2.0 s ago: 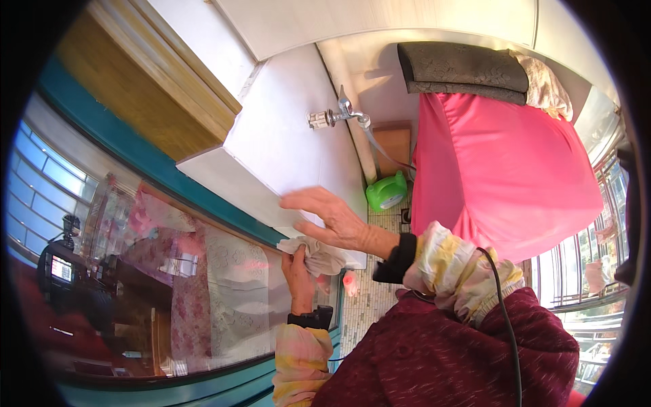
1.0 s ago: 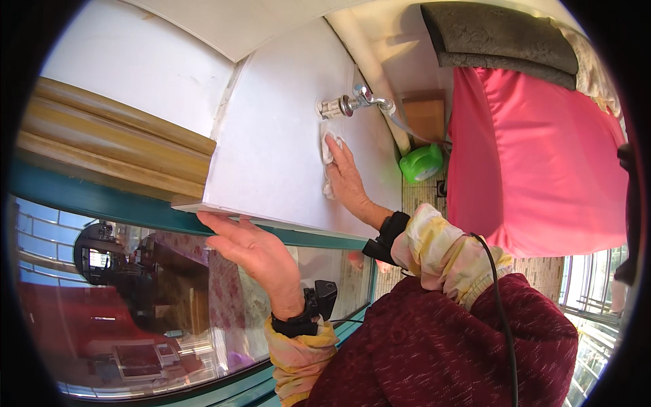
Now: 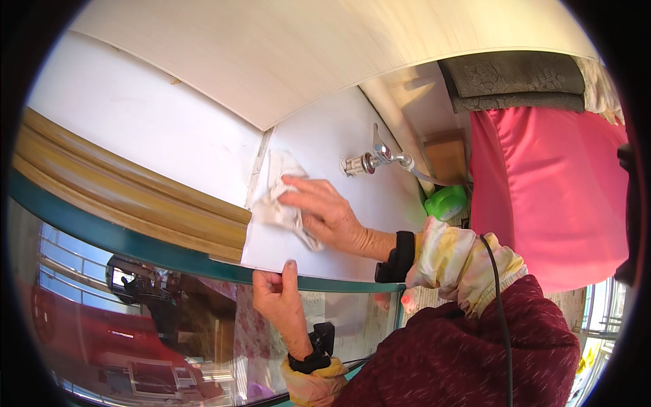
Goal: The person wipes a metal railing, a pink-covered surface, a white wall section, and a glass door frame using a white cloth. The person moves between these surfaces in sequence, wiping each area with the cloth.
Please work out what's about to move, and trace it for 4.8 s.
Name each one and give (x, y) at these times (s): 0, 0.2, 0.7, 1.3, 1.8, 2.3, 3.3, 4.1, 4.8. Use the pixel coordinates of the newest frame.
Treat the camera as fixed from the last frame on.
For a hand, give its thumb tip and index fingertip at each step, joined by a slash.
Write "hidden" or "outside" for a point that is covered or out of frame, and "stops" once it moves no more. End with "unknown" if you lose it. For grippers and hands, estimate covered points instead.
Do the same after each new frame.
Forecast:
white cloth: (282, 195) (305, 145) (307, 163) (315, 145) (292, 159) (318, 132) (341, 130) (314, 129) (298, 224)
right hand: (304, 212)/(282, 193) (315, 140)/(302, 118) (317, 165)/(307, 146) (322, 136)/(316, 122) (303, 190)/(289, 169) (326, 127)/(320, 108) (331, 132)/(340, 127) (304, 97)/(303, 92) (321, 251)/(299, 236)

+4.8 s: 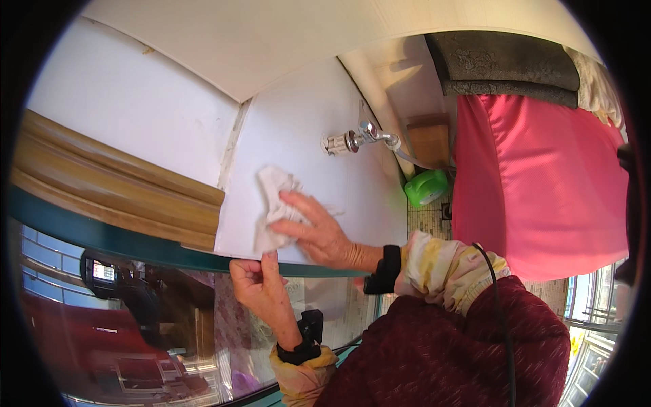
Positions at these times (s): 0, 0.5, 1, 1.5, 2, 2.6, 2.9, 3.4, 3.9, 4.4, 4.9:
white cloth: (277, 206) (296, 175) (332, 179) (318, 104) (311, 107) (317, 105) (302, 118) (310, 279) (274, 312) (264, 319) (273, 324)
left hand: (269, 251)/(264, 266) (302, 210)/(290, 204) (288, 203)/(283, 203) (292, 205)/(289, 202) (298, 206)/(292, 200) (306, 219)/(293, 199) (318, 213)/(293, 188) (251, 299)/(234, 278) (279, 338)/(234, 333) (238, 339)/(230, 324) (221, 333)/(215, 310)
right hand: (301, 234)/(278, 218) (308, 217)/(291, 192) (333, 206)/(328, 179) (315, 116)/(319, 106) (311, 120)/(315, 102) (315, 109)/(321, 95) (304, 138)/(301, 108) (313, 264)/(287, 249) (270, 264)/(240, 286) (275, 256)/(249, 270) (298, 294)/(293, 290)

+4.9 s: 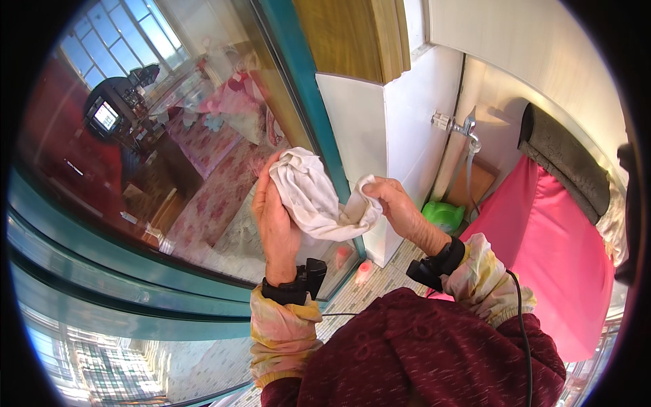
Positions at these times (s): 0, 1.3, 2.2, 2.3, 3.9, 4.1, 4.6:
white cloth: (320, 201) (344, 206) (350, 216) (355, 205) (306, 87) (287, 50) (315, 125)
left hand: (269, 174)/(278, 152) (324, 201)/(336, 195) (327, 199)/(334, 180) (341, 217)/(328, 180) (311, 97)/(317, 80) (284, 61)/(295, 36) (326, 141)/(327, 122)
right hand: (363, 190)/(349, 189) (358, 169)/(340, 159) (348, 202)/(349, 193) (355, 187)/(348, 182) (357, 124)/(349, 100) (357, 123)/(349, 100) (367, 121)/(357, 105)

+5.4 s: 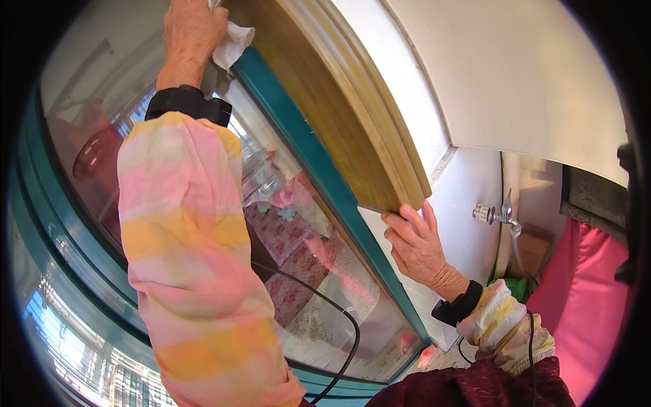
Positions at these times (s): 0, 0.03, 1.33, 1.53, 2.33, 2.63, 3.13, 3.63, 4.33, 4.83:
white cloth: (228, 36) (230, 35) (58, 197) (79, 208) (198, 319) (120, 265) (290, 365) (278, 375) (353, 204) (397, 288)
left hand: (211, 22)/outside (213, 20)/outside (63, 191)/(53, 170) (89, 221)/(81, 195) (195, 331)/(199, 313) (115, 253)/(99, 228) (291, 376)/(294, 364) (284, 378)/(280, 370) (361, 226)/(360, 202) (397, 302)/(401, 288)
right hand: (398, 245)/(391, 234) (397, 246)/(391, 235) (349, 313)/(340, 308) (309, 355)/(300, 353) (304, 368)/(291, 349) (302, 366)/(294, 351) (331, 356)/(331, 360) (361, 358)/(361, 365) (439, 352)/(430, 360) (447, 355)/(437, 365)

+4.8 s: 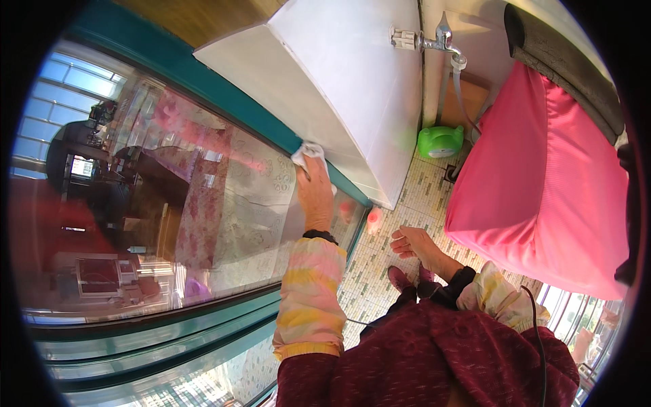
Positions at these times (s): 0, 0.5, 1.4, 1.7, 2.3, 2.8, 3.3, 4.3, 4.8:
white cloth: (310, 158) (286, 141) (263, 64) (336, 156) (343, 126) (335, 77) (295, 91) (372, 177) (326, 172)
left hand: (317, 175)/(315, 156) (277, 133)/(259, 118) (285, 73)/(243, 66) (342, 147)/(315, 139) (371, 126)/(339, 117) (373, 102)/(325, 77) (323, 104)/(283, 91) (362, 166)/(356, 165) (335, 184)/(320, 176)
right hand: (402, 225)/(394, 237) (415, 220)/(406, 232) (417, 213)/(409, 220) (428, 215)/(421, 219) (434, 216)/(427, 218) (430, 222)/(425, 224) (433, 226)/(428, 229) (421, 237)/(417, 241) (396, 246)/(394, 251)

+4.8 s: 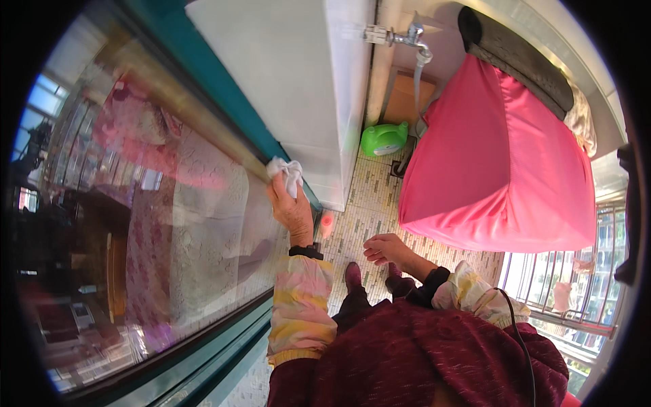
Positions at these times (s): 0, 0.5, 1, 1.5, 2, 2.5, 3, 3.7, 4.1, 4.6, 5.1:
white cloth: (287, 174) (358, 212) (334, 124) (344, 132) (362, 56) (345, 58) (316, 41) outside outside outside (412, 119)
left hand: (298, 186)/(281, 178) (345, 206)/(346, 204) (329, 186)/(327, 186) (325, 164)/(312, 169) (326, 167)/(313, 166) (328, 164)/(312, 165) (328, 170)/(313, 165) (328, 162)/(313, 170) (329, 161)/(315, 169) (323, 157)/(309, 162) (342, 132)/(366, 144)
right hand: (368, 242)/(365, 247) (365, 222)/(359, 197) (346, 151)/(347, 121) (343, 135)/(341, 123) (347, 70)/(357, 52) (338, 69)/(345, 51) (318, 60)/(330, 22) outside outside outside (429, 101)/(405, 97)

